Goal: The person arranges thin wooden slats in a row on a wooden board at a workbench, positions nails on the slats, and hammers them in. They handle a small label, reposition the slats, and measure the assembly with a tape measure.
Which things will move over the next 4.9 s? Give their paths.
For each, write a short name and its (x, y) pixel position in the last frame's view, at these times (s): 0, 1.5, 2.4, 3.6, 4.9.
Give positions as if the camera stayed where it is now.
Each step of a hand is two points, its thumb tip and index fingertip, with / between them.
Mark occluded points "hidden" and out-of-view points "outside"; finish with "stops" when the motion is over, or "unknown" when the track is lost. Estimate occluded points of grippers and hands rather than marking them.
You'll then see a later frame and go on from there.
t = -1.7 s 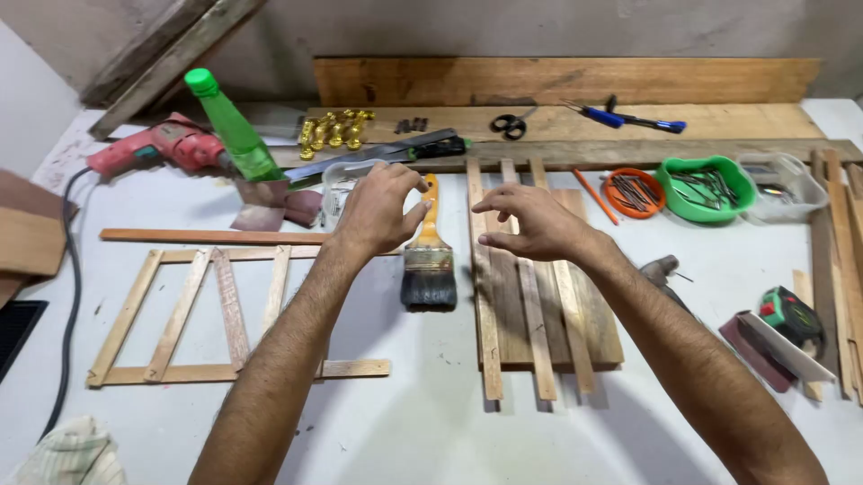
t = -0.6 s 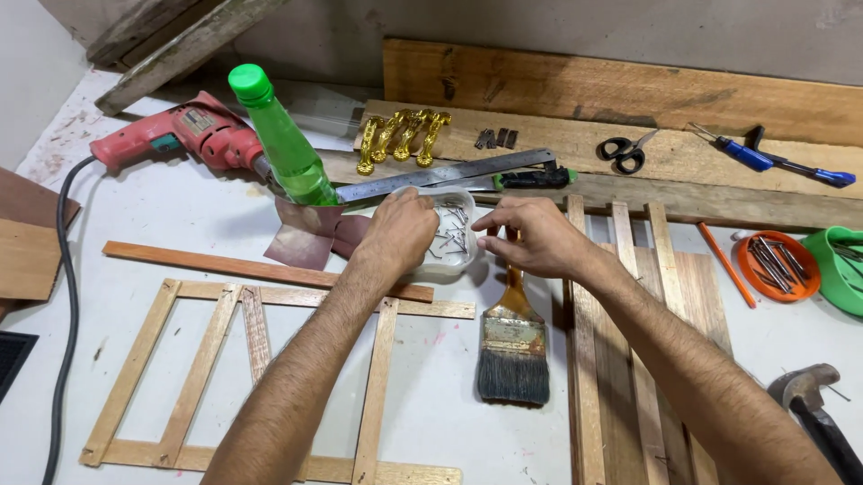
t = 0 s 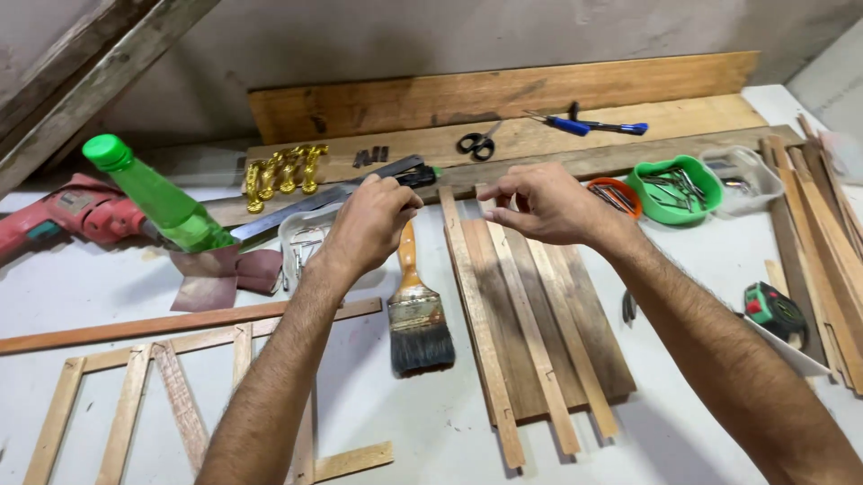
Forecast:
claw hammer with black handle: (630, 307) (630, 307) (630, 307) (698, 353) (670, 284)
small thin nail: (419, 206) (539, 223) (508, 253) (562, 216) (541, 220)
left hand: (414, 212)/(414, 209) (536, 225)/(535, 217) (508, 251)/(507, 247) (561, 218)/(558, 215) (543, 216)/(536, 214)
right hand: (489, 217)/(482, 200) (628, 287)/(638, 274) (536, 277)/(544, 240) (652, 329)/(662, 300) (627, 241)/(621, 252)

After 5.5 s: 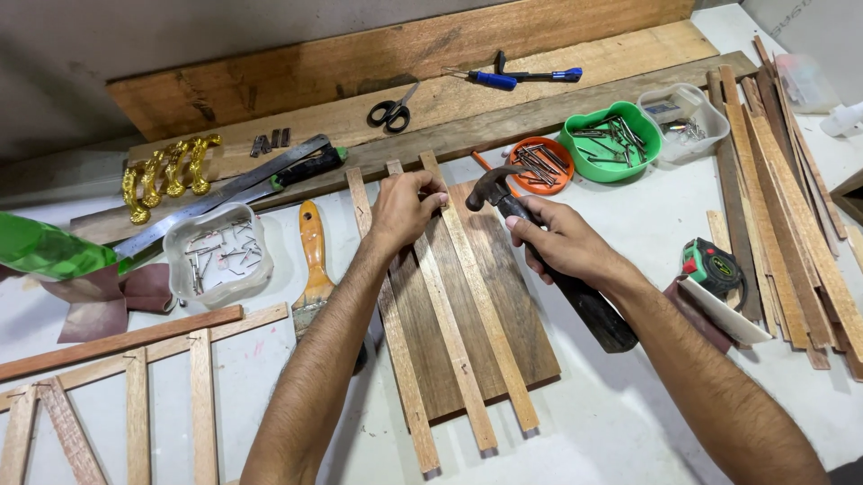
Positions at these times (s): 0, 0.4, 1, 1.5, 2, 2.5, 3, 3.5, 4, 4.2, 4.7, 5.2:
claw hammer with black handle: (556, 261) (544, 258) (520, 251) (523, 256) (521, 259) (568, 253) (539, 231) (531, 243) (588, 258) (608, 269) (599, 263) (582, 222)
left hand: (447, 196)/(440, 194) (446, 201)/(439, 201) (444, 208)/(436, 207) (442, 208)/(437, 204) (443, 209)/(437, 205) (457, 224)/(425, 181) (468, 239)/(430, 178) (463, 240)/(428, 179) (467, 238)/(428, 180) (467, 237)/(430, 180) (448, 255)/(418, 194) (271, 327)/(241, 288)
right hand: (508, 222)/(506, 228) (495, 227)/(501, 234) (465, 216)/(468, 194) (469, 221)/(472, 208) (470, 224)/(474, 213) (526, 219)/(532, 210) (495, 199)/(495, 181) (479, 207)/(482, 199) (552, 236)/(554, 216) (565, 259)/(573, 240) (540, 250)/(550, 229) (354, 293)/(353, 269)

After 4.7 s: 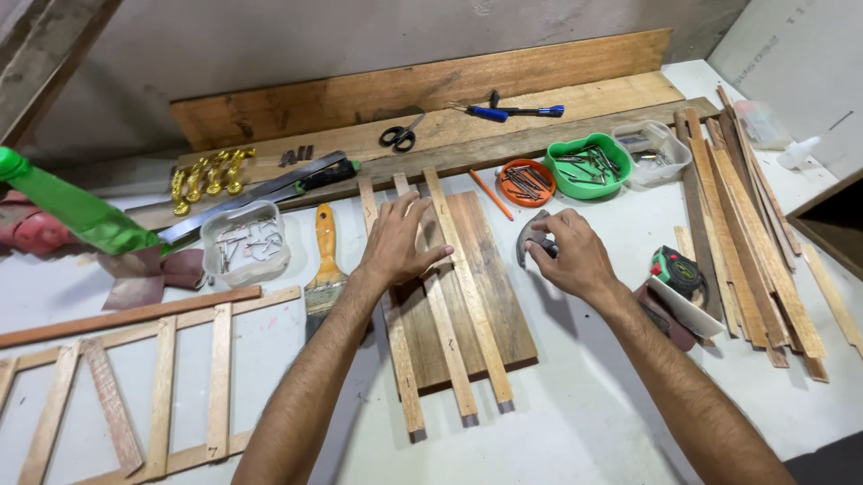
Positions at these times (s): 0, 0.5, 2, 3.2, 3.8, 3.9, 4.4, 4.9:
claw hammer with black handle: (593, 284) (576, 277) stops
folded sandpaper with small blue print: (134, 279) (134, 279) (114, 284) (350, 191) (440, 212) (444, 227) (420, 280) (411, 248)
left hand: (450, 252)/(426, 200) (300, 291)/(278, 258) (47, 291)/(41, 277) (306, 182)/(307, 180) (412, 224)/(410, 213) (427, 242)/(422, 233) (410, 295)/(406, 284) (395, 266)/(403, 251)
right hand: (528, 247)/(537, 230) (368, 273)/(369, 253) (99, 273)/(104, 263) (334, 171)/(342, 186) (439, 223)/(440, 216) (445, 232)/(444, 225) (454, 296)/(419, 271) (431, 255)/(415, 239)

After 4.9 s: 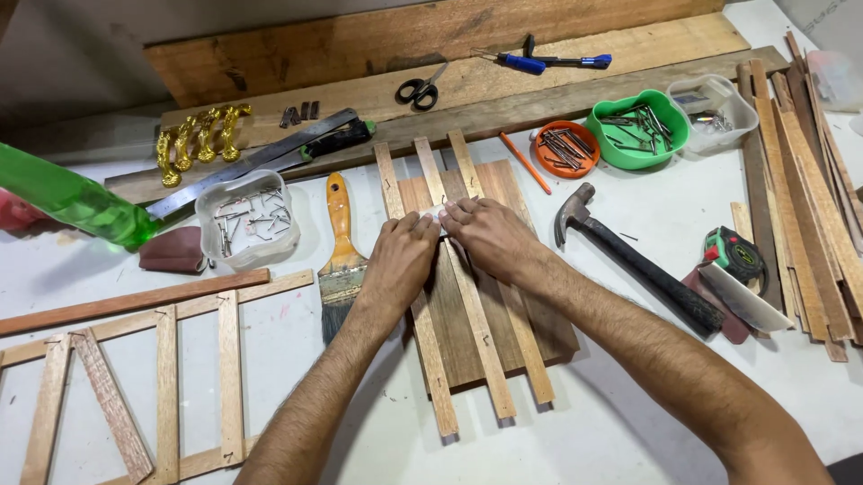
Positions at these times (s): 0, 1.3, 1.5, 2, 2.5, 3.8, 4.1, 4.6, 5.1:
folded sandpaper with small blue print: (437, 220) (441, 218) (443, 233) (453, 284) (440, 230) (439, 232) (438, 228) (458, 248) (388, 256)
left hand: (421, 242)/(431, 225) (423, 242)/(434, 214) (421, 259)/(438, 232) (435, 309)/(442, 287) (423, 256)/(432, 231) (420, 254)/(430, 231) (421, 247)/(428, 227) (443, 259)/(436, 265) (359, 240)/(344, 251)
right hand: (464, 232)/(445, 212) (482, 232)/(446, 213) (487, 248)/(450, 229) (476, 304)/(459, 279) (470, 249)/(447, 230) (471, 248)/(445, 228) (475, 245)/(444, 223) (483, 256)/(466, 245) (405, 228)/(398, 226)

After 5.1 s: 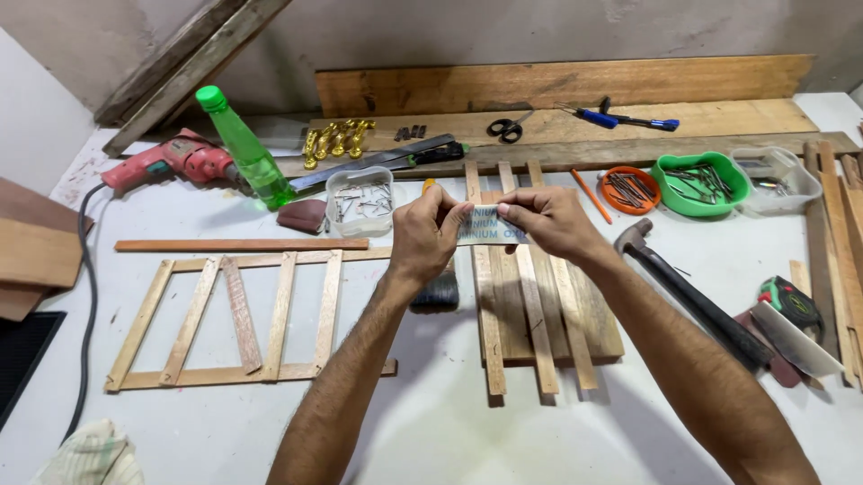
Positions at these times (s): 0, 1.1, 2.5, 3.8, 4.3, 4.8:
folded sandpaper with small blue print: (485, 225) (384, 252) (372, 249) stops
folded sandpaper with large GM lettering: (790, 344) hidden (795, 331) (522, 192) (348, 207) (254, 211)
left hand: (471, 203)/(456, 212) (362, 252)/(340, 240) (789, 279)/(756, 257) (537, 158)/(506, 175) (295, 172)/(301, 185) (200, 206)/(199, 206)
right hand: (501, 209)/(494, 210) (401, 236)/(404, 225) (836, 333)/(848, 333) (552, 166)/(553, 188) (315, 200)/(346, 204) (240, 192)/(241, 195)

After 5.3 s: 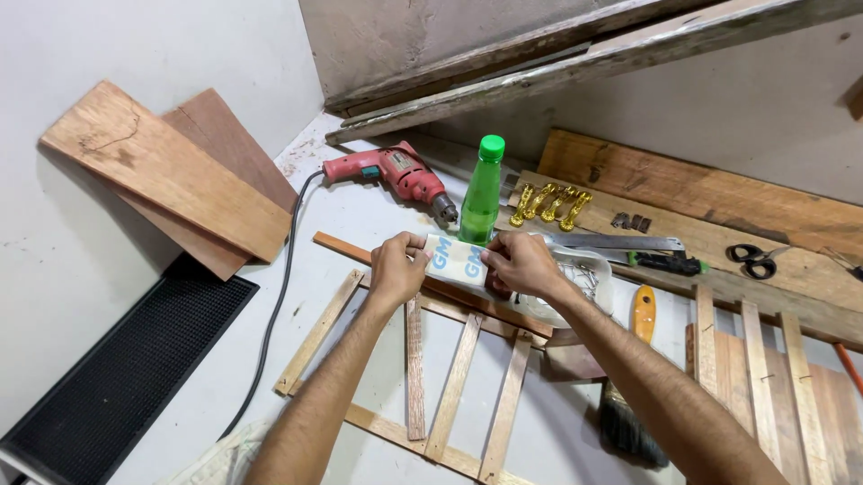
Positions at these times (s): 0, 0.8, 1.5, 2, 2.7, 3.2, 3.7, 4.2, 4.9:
folded sandpaper with small blue print: (574, 357) (574, 357) (593, 357) (723, 403) outside outside outside (847, 468) outside
left hand: (430, 251)/(422, 246) (447, 259)/(441, 245) (607, 351)/(596, 330) (753, 415)/(754, 408) outside outside outside outside outside
right hand: (481, 255)/(488, 262) (522, 259)/(536, 262) (719, 333)/(732, 338) outside outside outside outside outside outside

